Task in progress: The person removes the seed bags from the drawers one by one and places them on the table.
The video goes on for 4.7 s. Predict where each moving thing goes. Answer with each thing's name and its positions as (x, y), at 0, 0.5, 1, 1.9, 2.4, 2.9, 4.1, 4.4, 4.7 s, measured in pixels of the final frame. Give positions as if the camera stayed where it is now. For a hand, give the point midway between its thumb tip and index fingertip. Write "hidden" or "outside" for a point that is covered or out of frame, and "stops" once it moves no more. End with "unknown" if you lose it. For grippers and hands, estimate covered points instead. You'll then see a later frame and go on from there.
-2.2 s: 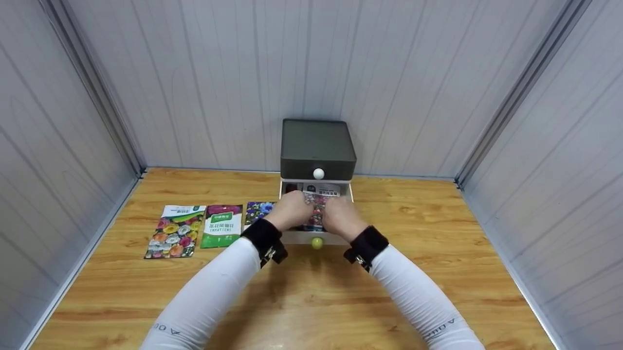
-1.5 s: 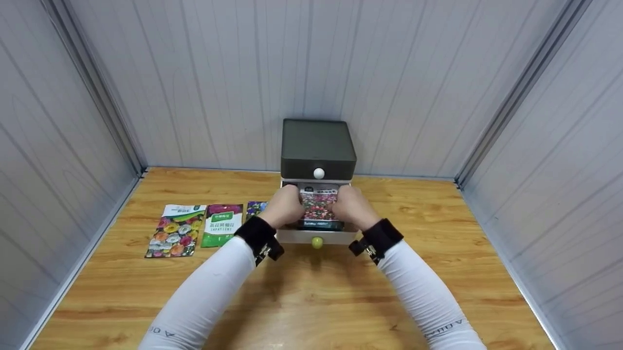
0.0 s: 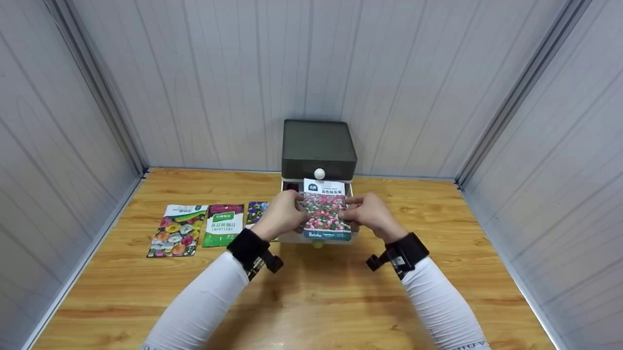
seed bag with red and pink flowers: (325, 209) (333, 209) (342, 211) (361, 209) (374, 209) (386, 210) (382, 225) (376, 225) (372, 224)
left hand: (303, 205) (312, 205) (320, 207) (339, 205) (356, 209) (371, 215) (381, 236) (375, 238) (372, 235)
right hand: (338, 207) (344, 204) (352, 205) (371, 204) (384, 204) (396, 206) (392, 219) (385, 219) (378, 220)

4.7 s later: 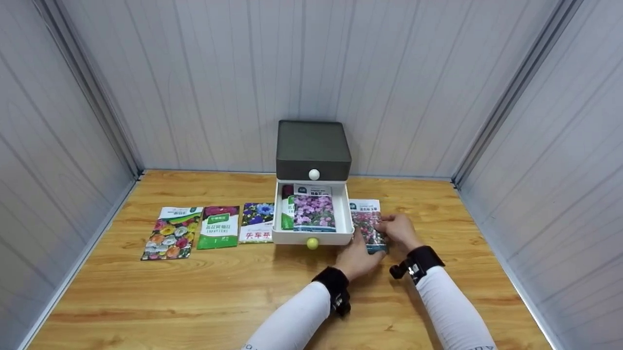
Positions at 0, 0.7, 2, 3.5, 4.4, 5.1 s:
seed bag with red and pink flowers: (367, 225) (364, 224) (356, 215) stops
left hand: (367, 235) (364, 234) (358, 248) (323, 214) (303, 209) (306, 213)
right hand: (374, 220) (371, 221) (373, 216) (349, 198) (325, 203) (326, 213)

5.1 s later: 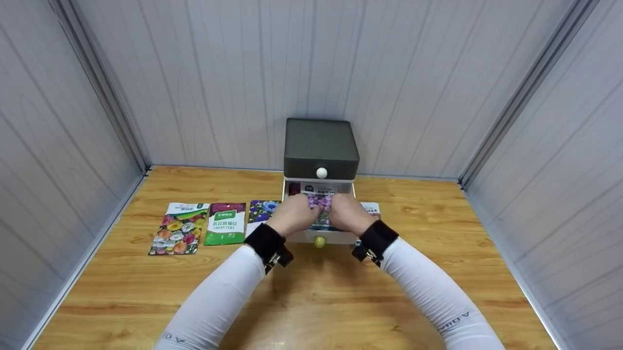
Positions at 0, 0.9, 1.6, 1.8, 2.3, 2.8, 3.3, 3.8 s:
left hand: (313, 211) (314, 210) (312, 211) (308, 209) (298, 206) (297, 206) (298, 210) (305, 209)

